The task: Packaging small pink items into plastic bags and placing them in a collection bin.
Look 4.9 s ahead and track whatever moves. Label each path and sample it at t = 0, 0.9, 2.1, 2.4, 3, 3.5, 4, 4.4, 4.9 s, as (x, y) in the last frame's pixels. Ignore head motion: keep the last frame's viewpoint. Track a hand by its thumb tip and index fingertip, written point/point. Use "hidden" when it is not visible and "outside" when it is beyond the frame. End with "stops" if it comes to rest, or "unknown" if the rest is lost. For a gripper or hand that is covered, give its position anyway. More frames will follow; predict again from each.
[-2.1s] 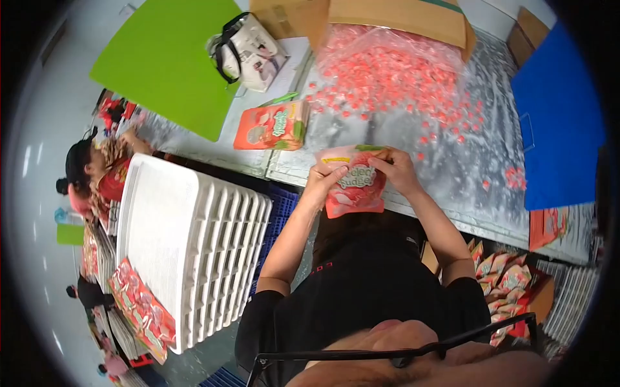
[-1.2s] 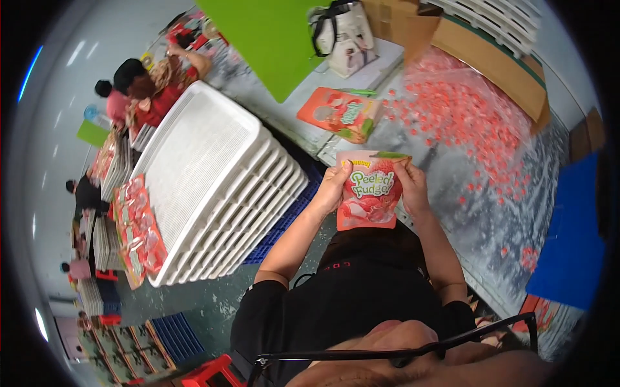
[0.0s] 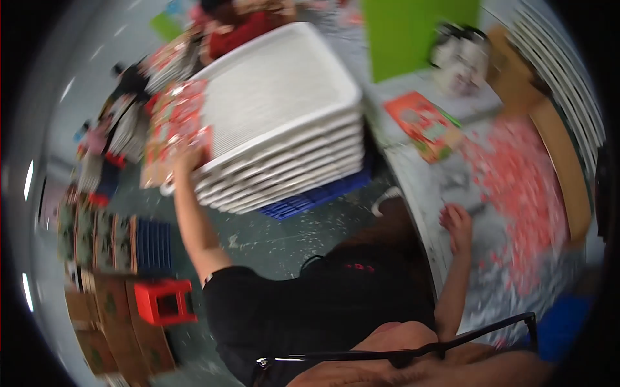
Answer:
red fudge pouch: (184, 155) (201, 143) stops
red fudge pouch: (422, 125) (430, 126) (442, 203) (442, 198) (457, 206) (449, 217) (450, 210) (438, 222) (434, 219)
left hand: (201, 145)/(186, 136) (443, 149)/(438, 150) (447, 208)/(441, 204) (439, 213)/(437, 213) (431, 226)/(427, 226) (382, 270)/(378, 269) (403, 261)/(399, 257) (442, 250)/(432, 249) (435, 235)/(437, 227)
right hand: (450, 208)/(446, 206) (473, 271)/(477, 268) (450, 224)/(455, 219) (437, 235)/(441, 231) (447, 238)/(449, 237) (436, 261)/(442, 255) (444, 253)/(450, 246) (441, 251)/(445, 250) (425, 252)/(429, 246)

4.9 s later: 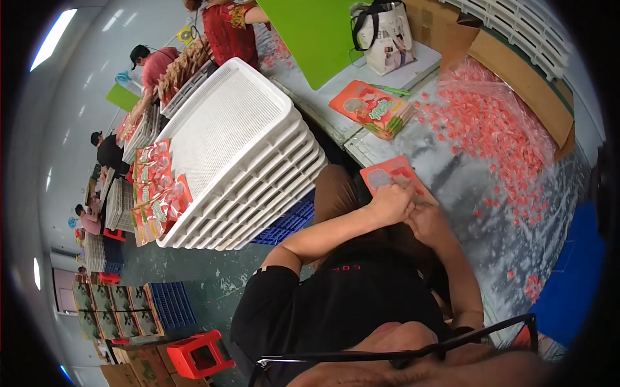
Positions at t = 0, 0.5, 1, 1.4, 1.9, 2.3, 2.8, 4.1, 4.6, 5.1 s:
red fudge pouch: (398, 187) (412, 201) (387, 197) (377, 191) (387, 188) (386, 187) (383, 185) (396, 173) (403, 171) (415, 170)
handful of pink wrapped candies: hidden hidden hidden (445, 144) (440, 181) (440, 181) (440, 181) (442, 178) (437, 171) (442, 168)
left hand: (408, 201)/(407, 193) (408, 207)/(412, 189) (387, 206)/(400, 167) (378, 201)/(382, 165) (386, 198)/(393, 164) unknown
right hand: (406, 221)/(407, 213) (396, 219)/(396, 213) (419, 167)/(421, 162) (426, 149)/(432, 134) (473, 180)/(473, 167) (476, 186)/(474, 173) (472, 193)/(476, 178) (442, 166)/(439, 166) (444, 158)/(442, 154) (443, 164)/(445, 151)

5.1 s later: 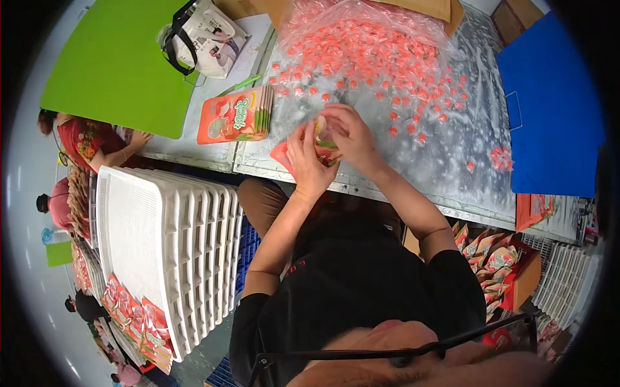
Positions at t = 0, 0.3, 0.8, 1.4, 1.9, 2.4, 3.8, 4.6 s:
red fudge pouch: (308, 150) (314, 146) (307, 150) (300, 156) (321, 153) (321, 159) (305, 157) hidden
handful of pink wrapped candies: hidden hidden (383, 126) (376, 149) (368, 150) (347, 145) hidden hidden
left hand: (338, 156)/(311, 122) (326, 154)/(294, 122) (320, 158)/(290, 129) (316, 160)/(284, 131) (338, 166)/(311, 130) (353, 169)/(335, 131) (322, 162)/(286, 135) unknown
right hand: (331, 125)/(325, 113) (368, 124)/(371, 105) (372, 139)/(375, 120) (387, 135)/(380, 123) (368, 158)/(364, 145) (344, 145)/(345, 140) (414, 108)/(397, 102) (407, 129)/(400, 113)

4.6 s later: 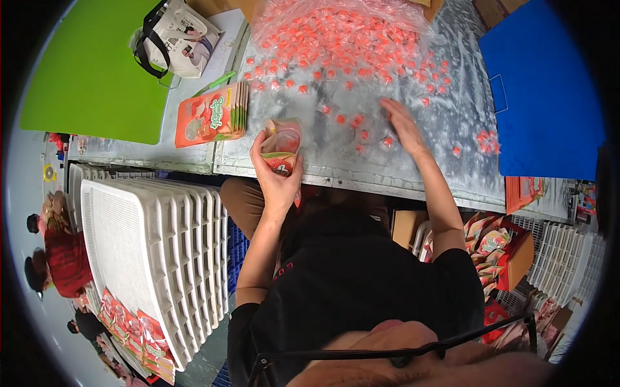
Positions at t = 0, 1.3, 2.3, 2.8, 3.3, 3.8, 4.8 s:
red fudge pouch: hidden (316, 161) (299, 132) (304, 149) (297, 145) (300, 155) (297, 164)
handful of pink wrapped candies: (364, 131) (383, 123) (303, 134) hidden hidden hidden hidden
right hand: (388, 117)/(380, 100) (378, 115)/(374, 111) (329, 147)/(321, 139) (326, 163)/(320, 157) (313, 133)/(301, 114) (313, 132)/(309, 130) (307, 141)/(302, 140)

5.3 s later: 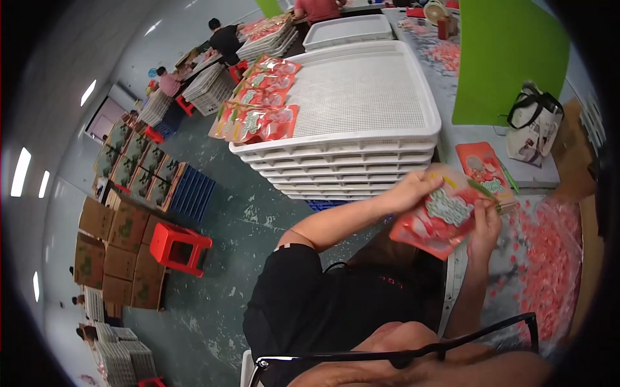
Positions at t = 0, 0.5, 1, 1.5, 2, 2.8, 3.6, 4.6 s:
red fudge pouch: (447, 212) (252, 96) (270, 99) stops
red fudge pouch: (482, 172) (482, 172) (482, 172) (485, 175) (483, 171) (470, 244) (452, 262) (452, 253)
handful of pink wrapped candies: hidden hidden hidden hidden hidden (514, 286) (514, 286) (486, 290)
left hand: (438, 172)/(444, 180) (275, 93)/(257, 83) (353, 83)/(352, 67) (490, 204)/(488, 197) (494, 198)/(488, 195) (475, 264)/(471, 262) (444, 268)/(477, 257) (446, 260)/(476, 241)
right hand: (479, 203)/(478, 193) (487, 243)/(483, 239) (486, 281)/(493, 278) (507, 257)/(522, 251) (498, 268)/(512, 263) (456, 270)/(462, 267) (487, 277)/(500, 275) (475, 280)/(490, 273)

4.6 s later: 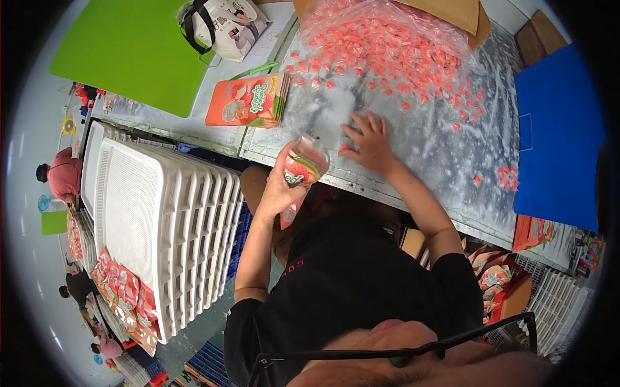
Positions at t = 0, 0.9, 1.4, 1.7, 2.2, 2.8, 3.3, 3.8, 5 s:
red fudge pouch: (302, 174) (324, 153) (322, 149) (311, 156) (303, 159) (292, 157) (318, 156) (332, 134) (326, 147)
handful of pink wrapped candies: hidden hidden (392, 88) (372, 117) (375, 134) (369, 132) (373, 141) (371, 106) hidden
left hand: (303, 187)/(298, 143) (340, 169)/(331, 124) (329, 158)/(302, 119) (320, 167)/(293, 126) (315, 170)/(284, 130) (308, 167)/(276, 131) (328, 165)/(303, 125) (343, 150)/(329, 108) (337, 161)/(322, 123)
right hand: (349, 144)/(349, 124) (343, 123)/(345, 123) (376, 97)/(380, 82) (371, 121)/(368, 104) (398, 121)/(387, 108) (361, 118)/(354, 105) (363, 145)/(367, 142) (387, 83)/(375, 86) (399, 104)/(399, 93)

